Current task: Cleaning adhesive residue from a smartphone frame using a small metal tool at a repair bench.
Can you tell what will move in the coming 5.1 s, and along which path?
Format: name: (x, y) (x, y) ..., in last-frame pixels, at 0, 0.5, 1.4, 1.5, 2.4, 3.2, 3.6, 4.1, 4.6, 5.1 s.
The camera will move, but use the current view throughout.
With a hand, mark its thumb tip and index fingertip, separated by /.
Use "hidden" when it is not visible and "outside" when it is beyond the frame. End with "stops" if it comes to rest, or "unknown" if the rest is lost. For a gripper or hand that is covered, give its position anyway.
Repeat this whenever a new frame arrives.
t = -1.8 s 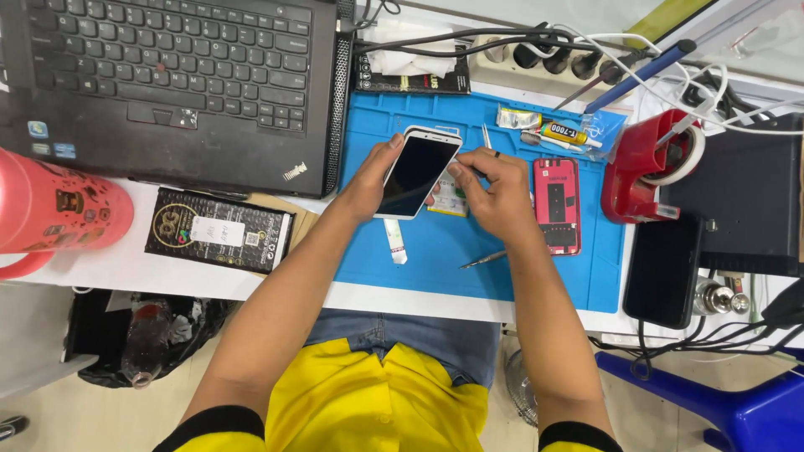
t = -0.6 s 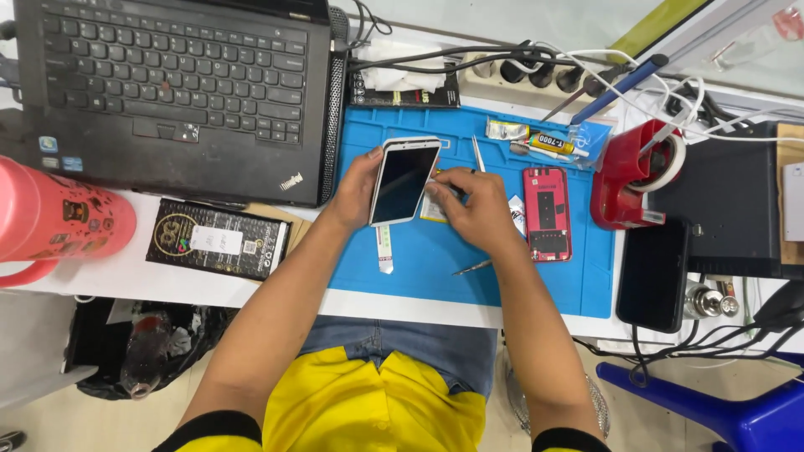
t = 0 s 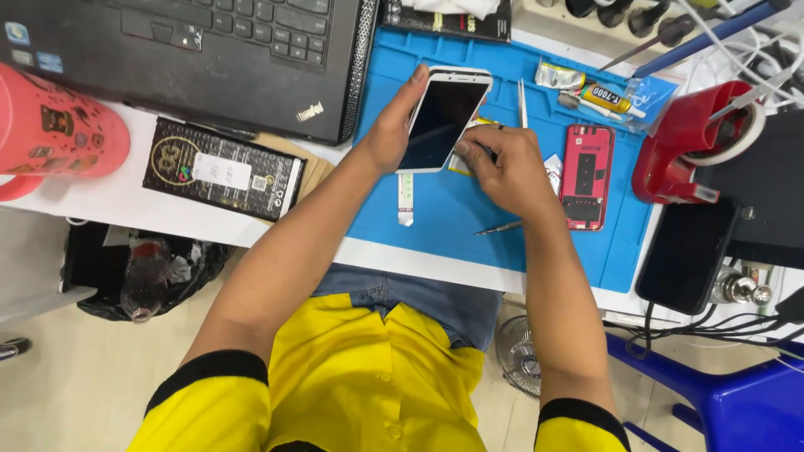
white smartphone frame: (443, 119) (441, 116) (432, 119) (435, 109) (423, 97) (420, 90) (504, 126) (483, 91) (420, 66) (466, 69)
phone display panel: (442, 123) (440, 120) (431, 122) (433, 110) (423, 99) (420, 94) (496, 126) (491, 136) (509, 121) (547, 122)
clear plastic pry pick: hidden hidden hidden hidden (465, 158) (543, 109) hidden hidden hidden hidden
left hand: (417, 92)/(424, 68) (415, 70)/(433, 58) (409, 63)/(459, 67) (409, 55)/(470, 64) (379, 49)/(443, 53) (375, 46)/(437, 32) (485, 164)/(506, 87) (468, 129)/(492, 63) (382, 45)/(430, 9) (478, 110)/(457, 13)
right hand: (460, 144)/(457, 153) (452, 145)/(459, 162) (450, 161)/(442, 173) (453, 155)/(443, 162) (462, 142)/(454, 152) (554, 119)/(534, 113) (489, 162)/(517, 88) (473, 154)/(533, 91) (539, 140)/(568, 84) (612, 136)/(608, 79)

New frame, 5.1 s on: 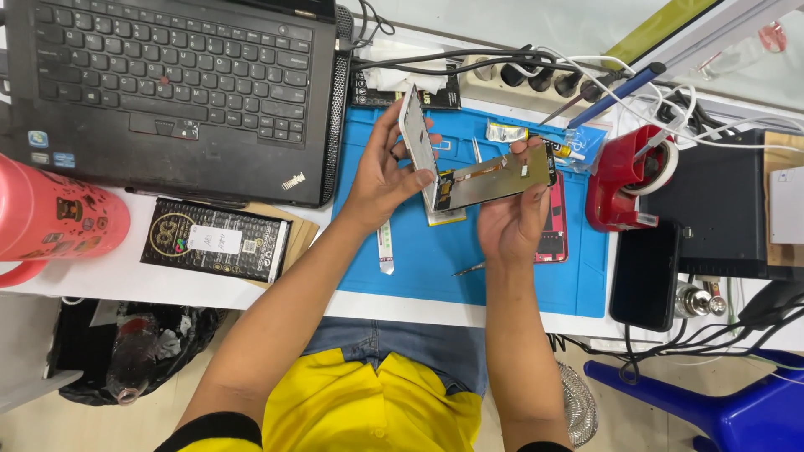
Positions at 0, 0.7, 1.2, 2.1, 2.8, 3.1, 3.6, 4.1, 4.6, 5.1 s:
white smartphone frame: (418, 144) (388, 135) (389, 140) (376, 141) (378, 137) (390, 133) (397, 140) (393, 140) (388, 148) (407, 158)
phone display panel: (495, 178) (502, 184) (499, 185) (512, 177) (529, 171) (551, 166) outside outside hidden hidden
left hand: (432, 175)/(406, 102) (398, 174)/(398, 94) (400, 188)/(400, 98) (380, 192)/(393, 93) (379, 183)/(393, 89) (390, 170)/(405, 92) (396, 175)/(413, 103) (391, 175)/(409, 102) (360, 165)/(419, 125) (388, 183)/(436, 132)
right hand: (547, 186)/(538, 141) (511, 213)/(540, 147) (456, 213)/(491, 148) (516, 209)/(509, 143) (550, 193)/(528, 139) (577, 184)/(547, 135) outside outside (437, 241)/(433, 218) (402, 231)/(401, 228)

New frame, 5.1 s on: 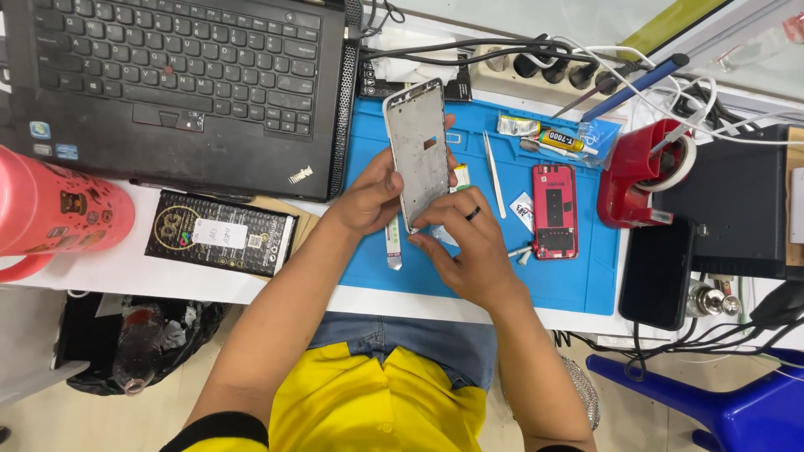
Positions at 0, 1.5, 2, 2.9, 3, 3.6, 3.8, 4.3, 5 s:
white smartphone frame: (418, 153) (396, 142) (390, 145) (407, 158) (401, 152) (390, 154) (386, 152) (374, 138) (388, 129)
flat metal pry blade with label: (393, 242) (393, 242) (393, 242) (393, 242) (393, 242) (393, 242) (393, 242) (393, 242) (496, 194)
left hand: (399, 179)/(447, 126) (358, 160)/(431, 103) (347, 165)/(426, 107) (378, 172)/(439, 137) (365, 158)/(436, 134) (343, 166)/(436, 124) (338, 166)/(430, 119) (354, 175)/(404, 94) (406, 170)/(386, 85)
right hand: (412, 228)/(411, 224) (305, 376)/(287, 367) (305, 315)/(281, 309) (399, 237)/(400, 249) (410, 242)/(410, 254) (91, 407)/(91, 426) (108, 399)/(95, 418) (447, 248)/(437, 244) (497, 218)/(503, 207)

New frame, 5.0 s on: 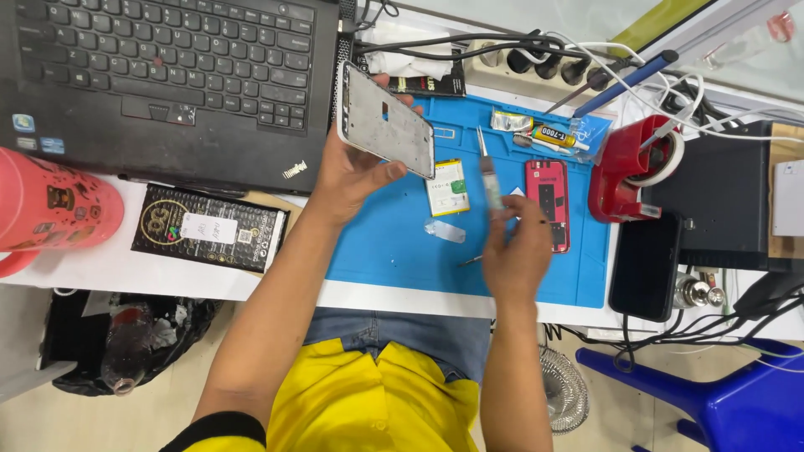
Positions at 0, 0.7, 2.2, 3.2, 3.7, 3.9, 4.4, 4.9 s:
white smartphone frame: (384, 122) (332, 216) (378, 201) (382, 231) stops
flat metal pry blade with label: (491, 187) (520, 183) stops
metal tweezers: (481, 142) (481, 142) (481, 142) (481, 166) (514, 167) (453, 225) (430, 237) (431, 236)
left hand: (403, 163)/(382, 77) (374, 243)/(320, 175) (403, 234)/(367, 166) (412, 253)/(371, 199) (413, 254)/(374, 202) (410, 247)/(371, 196) (408, 252)/(379, 205) (405, 249)/(379, 207)
right hand: (492, 211)/(499, 199) (402, 188)/(406, 187) (114, 438)/(119, 444) (500, 190)/(504, 187) (520, 200)/(518, 192) (471, 245)/(457, 228) (444, 257)/(441, 246) (448, 255)/(442, 246)

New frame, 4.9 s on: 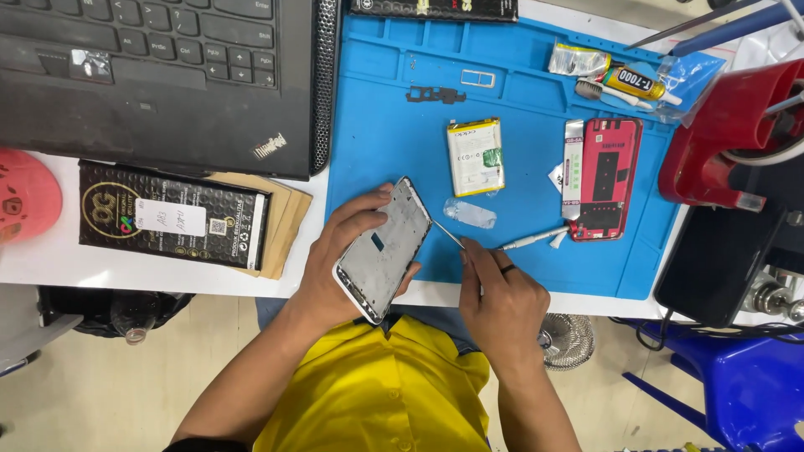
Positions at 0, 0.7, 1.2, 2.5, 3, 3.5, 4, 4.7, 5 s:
metal tweezers: (451, 237) (449, 233) (446, 229) (447, 231) (444, 230) (450, 222) (469, 254) (525, 229) (493, 228)
right hand: (470, 255)/(463, 243) (475, 254)/(458, 240) (475, 256)/(456, 234) (470, 249)/(459, 238) (467, 251)/(453, 234) (468, 240)/(456, 224) (484, 264)/(463, 240) (515, 209)/(508, 205) (519, 240)/(508, 203)

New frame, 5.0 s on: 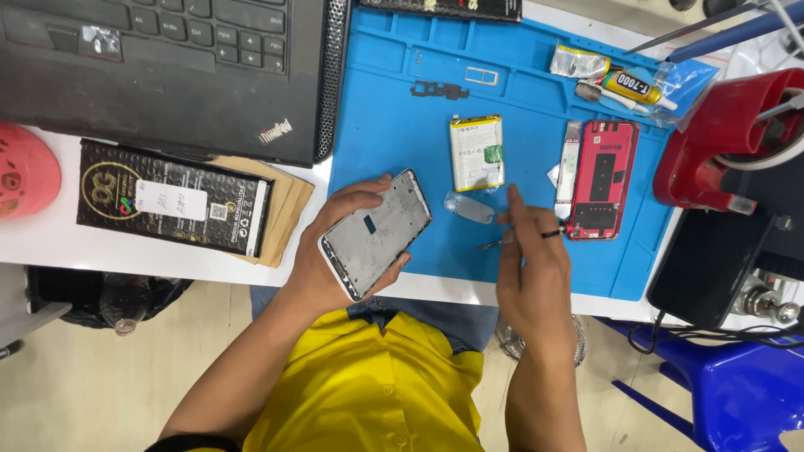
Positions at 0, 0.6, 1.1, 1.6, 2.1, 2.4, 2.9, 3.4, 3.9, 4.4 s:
metal tweezers: (489, 219) (434, 217) (431, 212) (430, 206) (434, 214) (433, 214) (432, 213) (427, 206) (425, 195) (488, 219)
right hand: (515, 231)/(506, 195) (454, 236)/(440, 221) (448, 233)/(434, 214) (449, 223)/(433, 207) (453, 223)/(440, 204) (451, 231)/(440, 218) (452, 233)/(439, 220) (446, 230)/(432, 209) (443, 213)/(430, 200) (494, 221)/(484, 216)

